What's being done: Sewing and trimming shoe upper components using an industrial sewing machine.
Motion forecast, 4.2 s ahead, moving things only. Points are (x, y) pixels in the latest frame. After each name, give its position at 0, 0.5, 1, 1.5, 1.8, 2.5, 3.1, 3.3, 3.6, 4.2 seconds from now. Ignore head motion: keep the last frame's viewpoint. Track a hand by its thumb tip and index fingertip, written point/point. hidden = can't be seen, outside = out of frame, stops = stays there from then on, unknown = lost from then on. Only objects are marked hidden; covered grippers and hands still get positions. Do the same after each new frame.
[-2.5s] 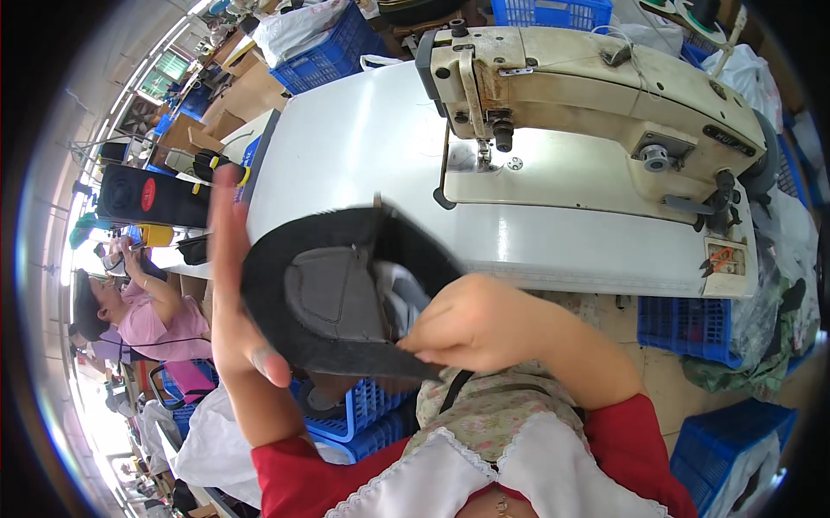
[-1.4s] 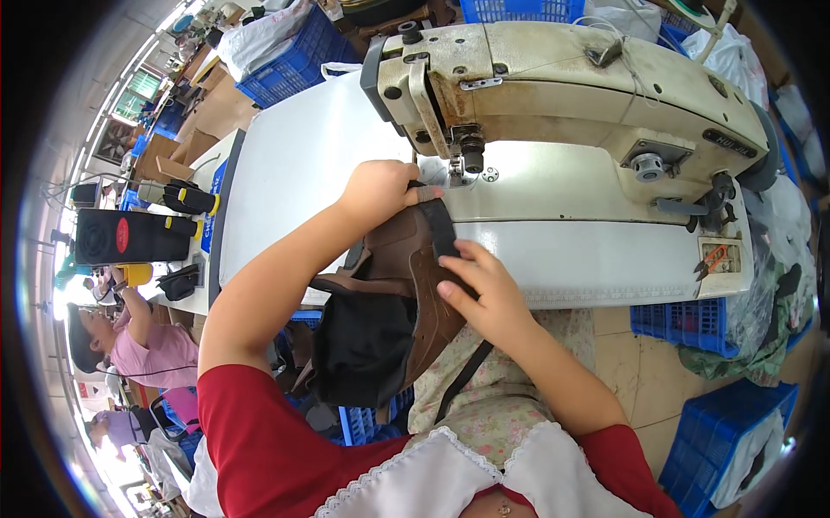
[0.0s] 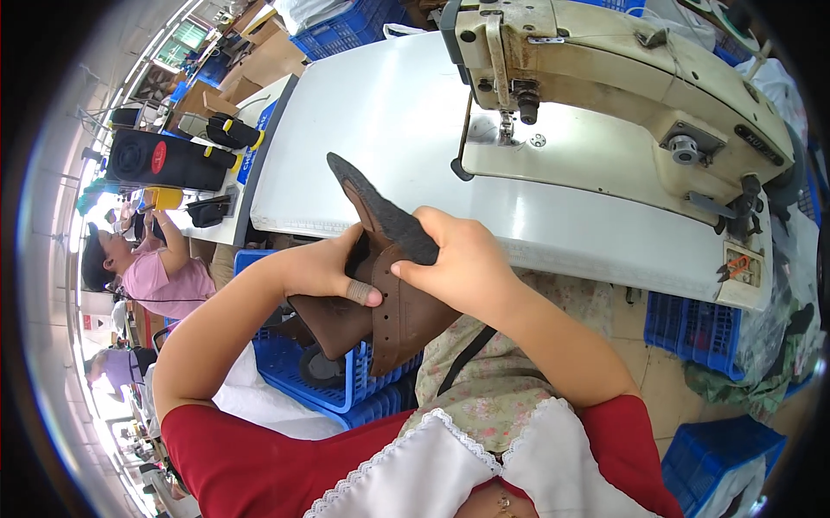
brown leather shoe upper: (386, 285) (389, 238) (411, 216) (430, 213) (438, 217) (410, 197) (422, 176) (422, 172) (385, 180) (384, 181)
left hand: (381, 303)/(374, 230) (389, 241)/(390, 186) (408, 217)/(388, 161) (435, 210)/(400, 130) (439, 206)/(428, 121) (416, 263)/(423, 230) (449, 233)/(453, 202) (446, 230)/(450, 198) (400, 245)/(404, 210) (405, 243)/(410, 207)
right hand: (402, 266)/(421, 241) (407, 204)/(427, 175) (466, 226)/(483, 190) (463, 249)/(469, 221) (465, 250)/(473, 215) (480, 248)/(481, 226) (449, 186)/(451, 154) (483, 170)/(489, 150) (488, 175)/(506, 151) (473, 190)/(459, 177)

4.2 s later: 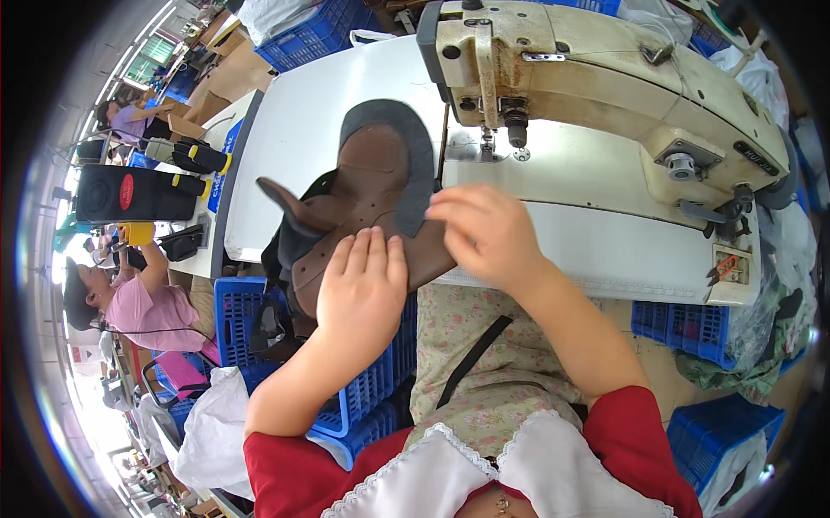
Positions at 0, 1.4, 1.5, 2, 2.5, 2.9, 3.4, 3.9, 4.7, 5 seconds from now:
brown leather shoe upper: (361, 214) (437, 187) (435, 187) (433, 185) (434, 181) (431, 199) (435, 210) (430, 216) stops
left hand: (389, 279)/(391, 239) (471, 236)/(477, 205) (469, 239)/(478, 208) (459, 244)/(472, 215) (450, 222)/(454, 206) (447, 145)/(454, 129) (465, 158)/(469, 142) (464, 156)/(458, 141) stops
right hand: (457, 217)/(441, 204) (504, 194)/(501, 181) (503, 194)/(501, 182) (496, 198)/(495, 174) (484, 205)/(481, 180) (480, 210)/(477, 185) (483, 209)/(479, 183) (489, 202)/(485, 179) (489, 199)/(488, 179) (490, 201)/(492, 183)

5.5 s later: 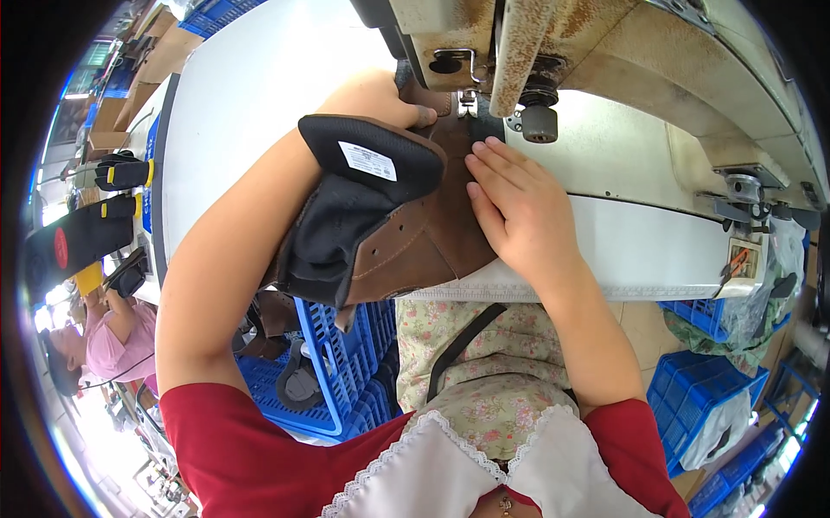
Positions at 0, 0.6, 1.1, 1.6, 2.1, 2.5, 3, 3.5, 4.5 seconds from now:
brown leather shoe upper: (396, 207) (399, 198) (395, 201) (387, 199) (387, 182) (417, 163) (374, 176) (384, 170) (380, 144)
left hand: (423, 118)/(412, 107) (415, 150)/(414, 119) (428, 149)/(425, 117) (447, 132)/(436, 108) (390, 86)/(383, 61) (385, 309)/(407, 280) (440, 215)/(440, 162) (443, 225)/(455, 176) (431, 201)/(453, 159)
right hand: (476, 187)/(476, 162) (476, 186)/(479, 166) (480, 186)/(484, 171) (485, 179)/(489, 165) (481, 171)/(486, 159) (486, 169)/(489, 157) (473, 166)/(480, 151) (500, 163)/(492, 146) (505, 140)/(492, 125)

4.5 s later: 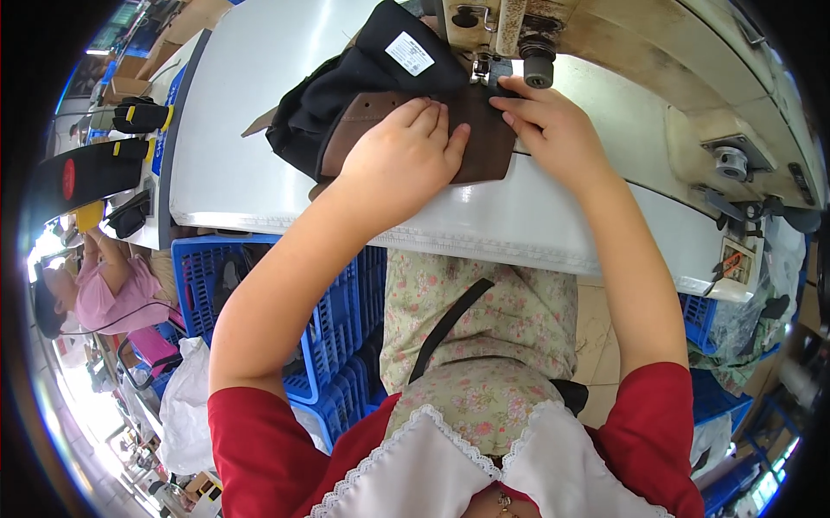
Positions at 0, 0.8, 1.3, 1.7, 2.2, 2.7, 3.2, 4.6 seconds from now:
brown leather shoe upper: (396, 104) (386, 91) (383, 85) (384, 80) (385, 63) (383, 63) (390, 48) (409, 46)
left hand: (435, 158)/(461, 123) (436, 152)/(469, 122) (441, 153)/(464, 120) (444, 146)/(462, 113) (440, 130)/(463, 99) (448, 129)/(469, 108) (440, 118)/(467, 101) (445, 115)/(470, 96)
right hand: (510, 115)/(500, 100) (514, 107)/(498, 90) (513, 102)/(499, 85) (512, 101)/(497, 85) (513, 90)/(497, 78) (535, 99)/(497, 83) (529, 95)/(496, 79) (521, 92)/(494, 76)

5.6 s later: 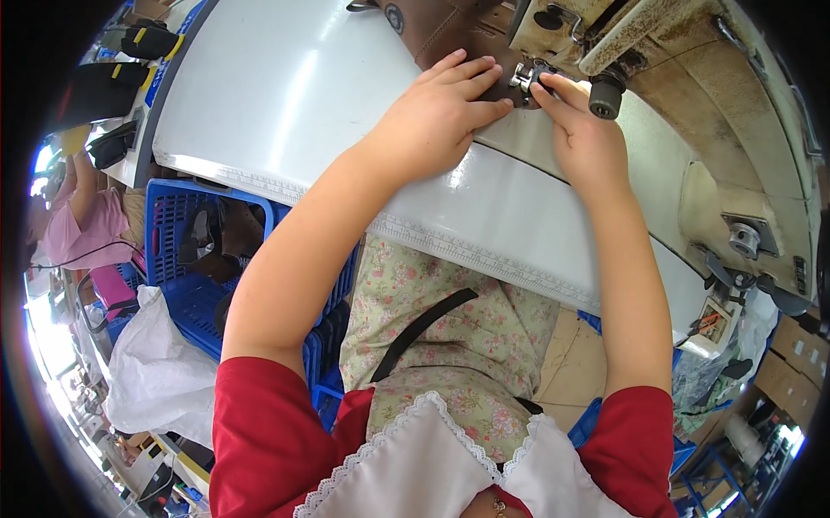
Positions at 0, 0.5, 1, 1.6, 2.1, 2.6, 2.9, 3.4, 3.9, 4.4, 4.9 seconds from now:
brown leather shoe upper: (456, 26) (461, 18) (468, 15) (464, 4) outside outside outside outside outside (417, 5) (387, 50)
orange thread snips: (704, 324) (704, 324) (704, 324) (704, 324) (704, 324) (704, 324) (704, 324) (704, 324) (704, 324) (700, 326) (627, 303)
sewing machine handwheel: hidden hidden hidden hidden (802, 300) (802, 300) (802, 300) (802, 300) (794, 283) (797, 296) (797, 296)
right hand: (552, 110)/(530, 91) (555, 109)/(530, 87) (557, 108)/(533, 82) (559, 115)/(536, 82) (558, 116)/(534, 83) (556, 120)/(532, 82) (554, 119)/(529, 81) (726, 265)/(737, 247) (811, 292)/(792, 276) (702, 328)/(706, 317) (631, 293)/(633, 268)

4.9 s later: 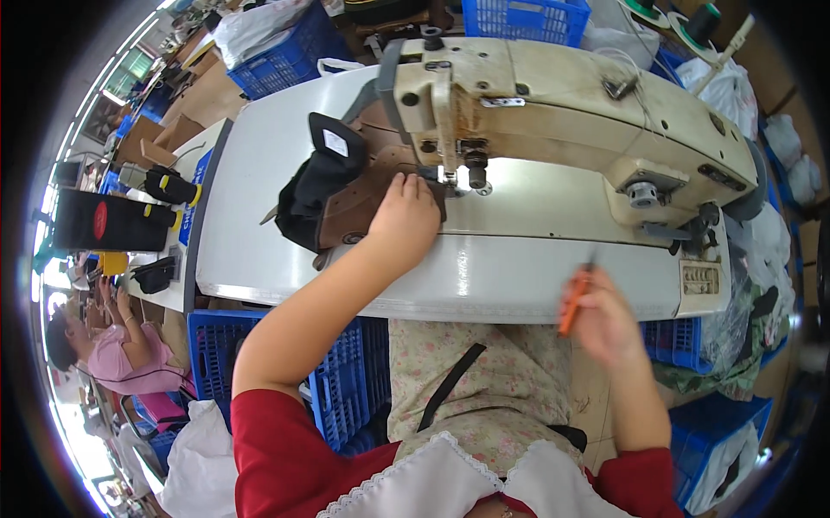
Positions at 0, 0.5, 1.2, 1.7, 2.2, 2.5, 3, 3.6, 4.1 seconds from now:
brown leather shoe upper: (363, 184) (362, 174) (313, 197) (309, 197) (309, 198) (301, 202) (300, 203) (277, 204) (263, 212)
orange thread snips: (577, 295) (520, 265) (451, 231) (394, 215) (382, 211) (391, 185) (367, 183) (380, 174) (317, 180)
left hand: (421, 228)/(423, 191) (447, 222)/(447, 189) (353, 257)/(364, 221) (351, 256)/(359, 220) (351, 256)/(360, 221) (336, 273)/(347, 237) (336, 275)/(345, 239) (300, 285)/(308, 246) (270, 293)/(276, 254)
right hand: (582, 288)/(580, 270) (404, 174)/(459, 127) (442, 247)/(449, 228) (412, 223)/(399, 203) (401, 215)/(389, 204) (388, 199)/(393, 178) (359, 194)/(375, 178) (368, 190)/(381, 167) (329, 189)/(336, 177)

